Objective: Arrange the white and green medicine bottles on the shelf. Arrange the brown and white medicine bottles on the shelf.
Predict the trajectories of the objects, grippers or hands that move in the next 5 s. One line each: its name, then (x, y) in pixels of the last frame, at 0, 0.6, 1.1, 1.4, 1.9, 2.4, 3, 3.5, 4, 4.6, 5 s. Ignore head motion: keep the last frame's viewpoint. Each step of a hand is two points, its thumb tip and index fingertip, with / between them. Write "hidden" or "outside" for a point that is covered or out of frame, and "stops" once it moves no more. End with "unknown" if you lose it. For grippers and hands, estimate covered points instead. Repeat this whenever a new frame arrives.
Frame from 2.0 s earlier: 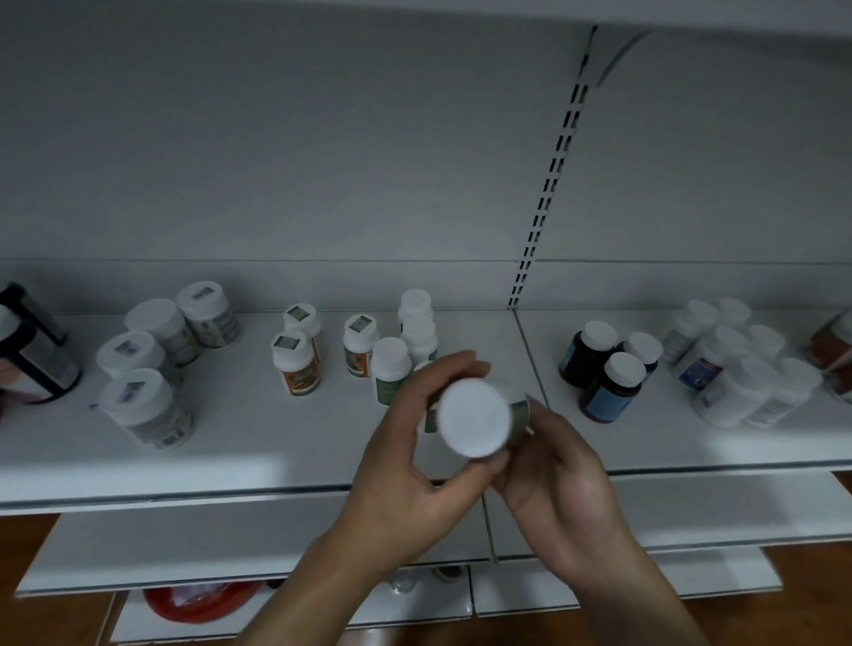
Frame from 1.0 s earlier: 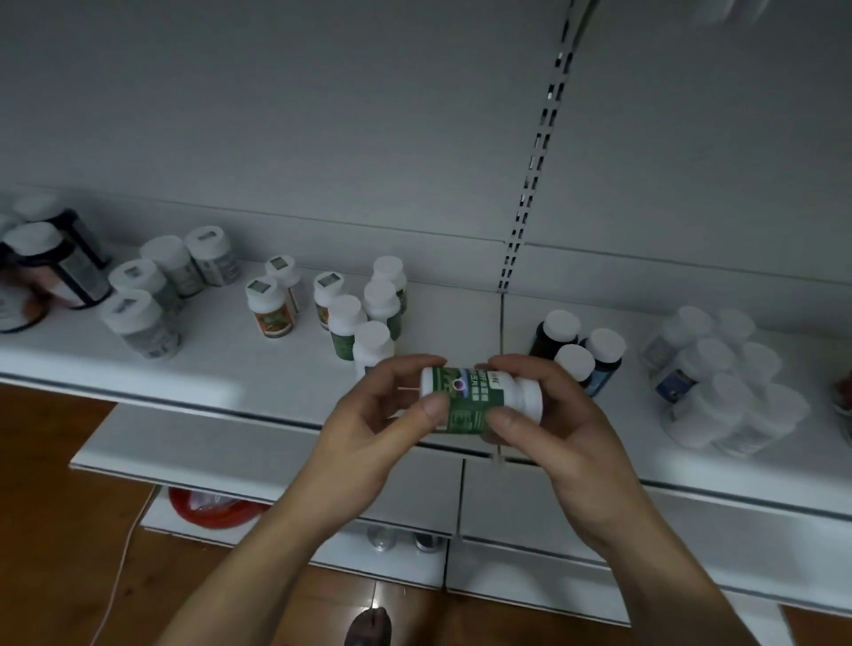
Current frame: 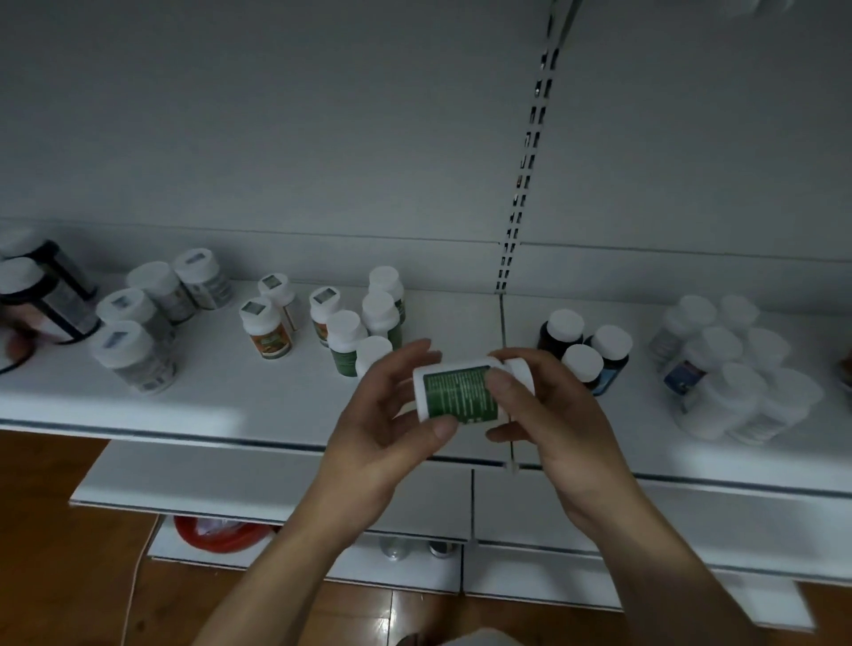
white bottle with green label: (473, 390) (476, 374) (474, 384) (467, 404) (463, 351) (444, 318) stops
brown bottle with blue label: (580, 369) (580, 369) (580, 369) (580, 369) (570, 381) (561, 388) (527, 404) (632, 432) (663, 447) (630, 444) (616, 432)
left hand: (447, 418)/(436, 360) (454, 395)/(448, 357) (465, 412)/(455, 370) (488, 434)/(470, 386) (475, 377)/(465, 347) (463, 342)/(445, 318) (538, 445)/(523, 369) (648, 467)/(629, 394) (761, 502)/(676, 397) (703, 477)/(639, 379) (631, 438)/(576, 385)
right hand: (495, 382)/(483, 359) (486, 381)/(493, 341) (470, 372)/(488, 341) (468, 388)/(490, 347) (566, 364)/(579, 339) (553, 378)/(565, 352) (526, 401)/(550, 355) (653, 461)/(665, 401) (734, 469)/(677, 435) (719, 469)/(656, 418) (655, 460)/(635, 409)

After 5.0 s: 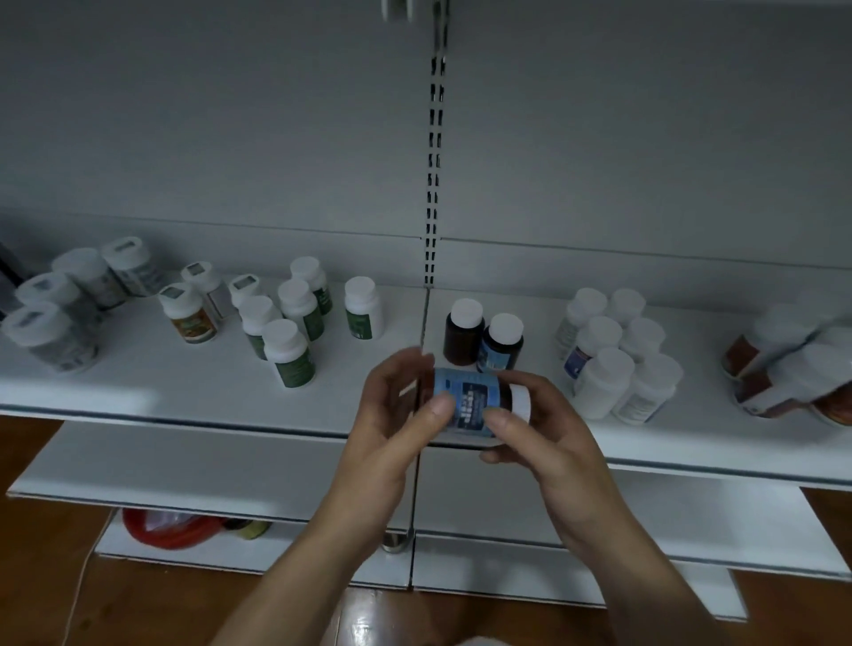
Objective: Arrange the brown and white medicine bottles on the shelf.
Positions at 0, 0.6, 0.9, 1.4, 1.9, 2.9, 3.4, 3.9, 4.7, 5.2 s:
brown bottle with blue label: (474, 402) (411, 415) (432, 390) (458, 371) (460, 362) (453, 367) (398, 357) (396, 333) (390, 317) (390, 317)
brown bottle with blue label: (501, 342) (501, 342) (501, 342) (501, 342) (501, 342) (501, 342) (499, 344) (506, 353) (455, 365) (463, 362)
left hand: (458, 399)/(433, 357) (403, 436)/(405, 372) (422, 387)/(422, 357) (442, 394)/(436, 342) (444, 382)/(436, 343) (467, 409)/(454, 343) (418, 378)/(396, 341) (397, 368)/(379, 335) (475, 405)/(457, 334) (473, 395)/(451, 305)
right hand: (484, 420)/(484, 379) (435, 398)/(444, 378) (447, 388)/(458, 360) (471, 360)/(473, 349) (468, 362)/(472, 334) (443, 378)/(464, 349) (480, 344)/(507, 301) (490, 358)/(520, 314) (440, 388)/(465, 313) (492, 368)/(449, 349)

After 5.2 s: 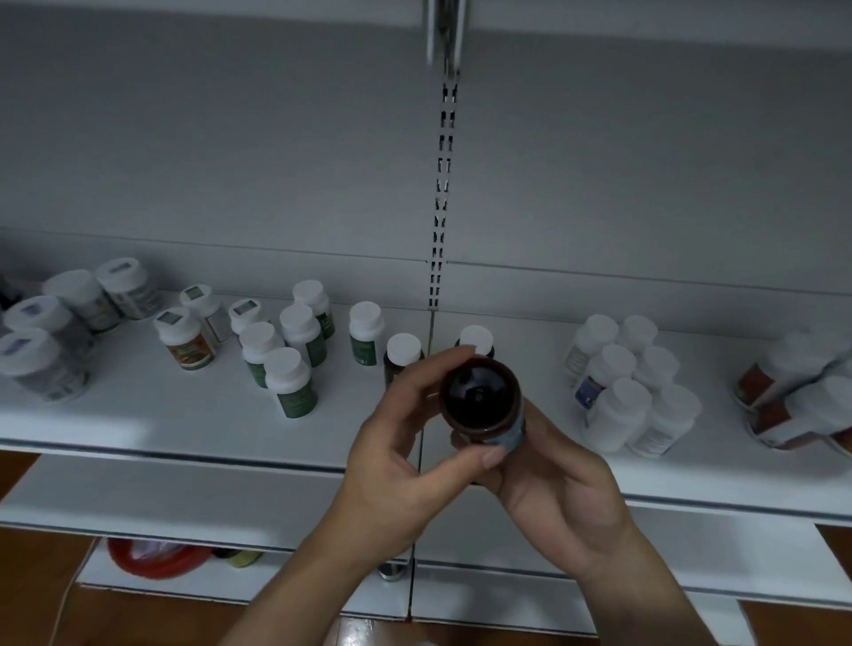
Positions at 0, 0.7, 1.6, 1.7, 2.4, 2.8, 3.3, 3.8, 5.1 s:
brown bottle with blue label: (482, 404) (466, 406) (484, 399) (485, 401) (495, 403) (502, 407) (496, 410) (488, 408) (399, 406)
left hand: (497, 443)/(474, 347) (453, 433)/(435, 374) (454, 409)/(449, 366) (450, 403)/(447, 365) (469, 410)/(459, 376) (476, 432)/(462, 375) (471, 432)/(455, 376) (462, 428)/(448, 379) (418, 438)/(395, 404)
right hand: (516, 415)/(466, 388) (489, 438)/(481, 381) (498, 406)/(492, 370) (495, 405)/(492, 371) (508, 408)/(497, 372) (517, 404)/(504, 370) (514, 409)/(493, 384) (501, 414)/(486, 384) (471, 367)/(496, 330)

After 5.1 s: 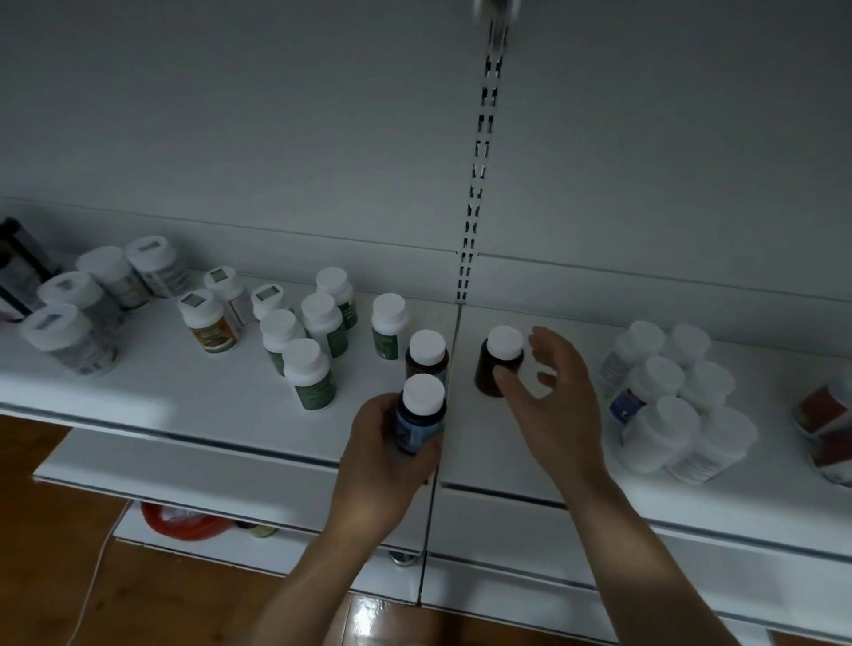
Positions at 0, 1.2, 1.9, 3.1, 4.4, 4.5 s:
brown bottle with blue label: (418, 413) (446, 352) stops
brown bottle with blue label: (499, 361) (486, 401) (511, 413) (500, 418) (514, 420) (514, 421)
left hand: (436, 443)/(414, 406) (486, 447)/(470, 378) (499, 456)/(469, 369) (479, 441)/(460, 358) (485, 436)/(483, 364) (483, 435)/(486, 366)
right hand: (497, 372)/(527, 333) (466, 426)/(499, 368) (524, 429)/(543, 362) (522, 438)/(518, 388) (539, 422)/(529, 377) (542, 417)/(528, 383)

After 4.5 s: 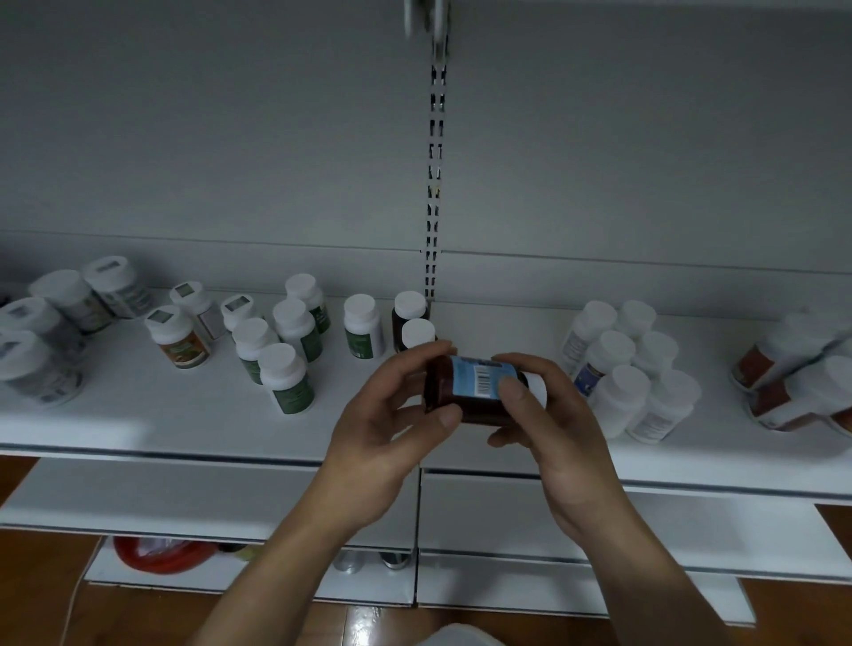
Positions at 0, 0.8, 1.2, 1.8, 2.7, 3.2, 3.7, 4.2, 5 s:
brown bottle with blue label: (482, 390) (485, 395) (477, 396) (481, 394) (434, 385) stops
white bottle with purple label: (618, 401) (618, 401) (618, 401) (618, 401) (617, 399) (591, 413) (588, 441) (765, 420) (792, 411)
left hand: (455, 408)/(453, 347) (454, 412)/(450, 358) (470, 417)/(456, 372) (464, 398)/(460, 390) (446, 412)/(417, 369) (447, 442)/(441, 410) (594, 469)/(578, 403) (728, 452)/(692, 379) (742, 440)/(726, 340)
right hand: (506, 385)/(493, 358) (505, 381)/(492, 359) (495, 393)/(482, 362) (494, 399)/(488, 373) (596, 388)/(634, 361) (589, 397)/(614, 377) (562, 467)/(588, 398) (713, 448)/(714, 381) (791, 418)/(655, 387)

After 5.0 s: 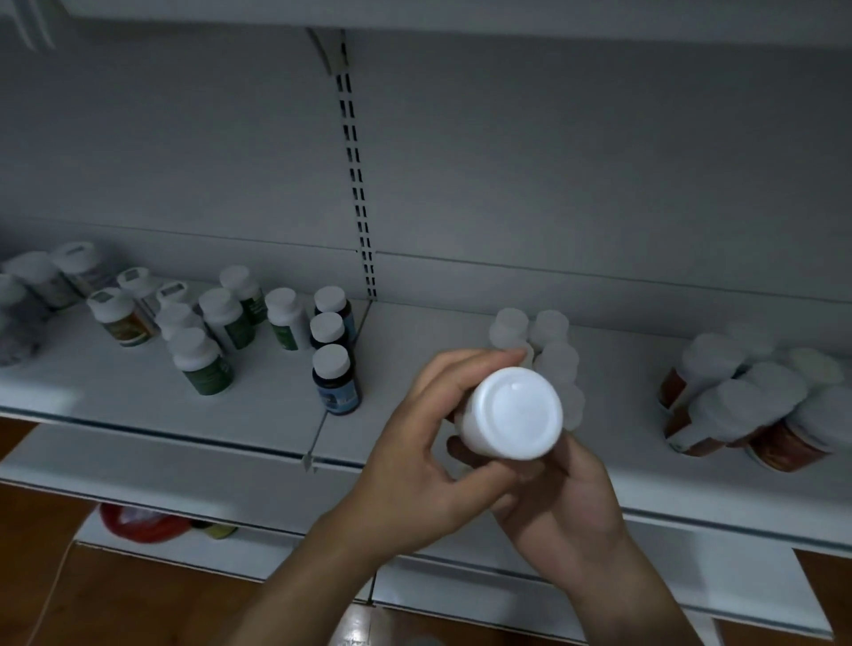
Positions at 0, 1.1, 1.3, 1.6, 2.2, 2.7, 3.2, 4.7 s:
white bottle with purple label: (510, 414) (469, 396) (475, 395) (477, 392) (473, 390) (476, 393) (475, 388) (424, 345)
white bottle with purple label: (514, 350) (514, 350) (514, 350) (514, 350) (514, 350) (514, 350) (514, 350) (499, 373)
left hand: (527, 447)/(514, 346) (456, 422)/(449, 353) (462, 423)/(457, 358) (463, 417)/(454, 344) (451, 397)/(447, 355) (452, 417)/(445, 352) (437, 388)/(449, 395) (430, 385)/(402, 339)
right hand: (537, 425)/(471, 390) (486, 408)/(486, 368) (506, 401)/(494, 360) (501, 404)/(496, 361) (488, 414)/(498, 357) (494, 407)/(497, 361) (492, 386)/(498, 354) (499, 374)/(514, 347)

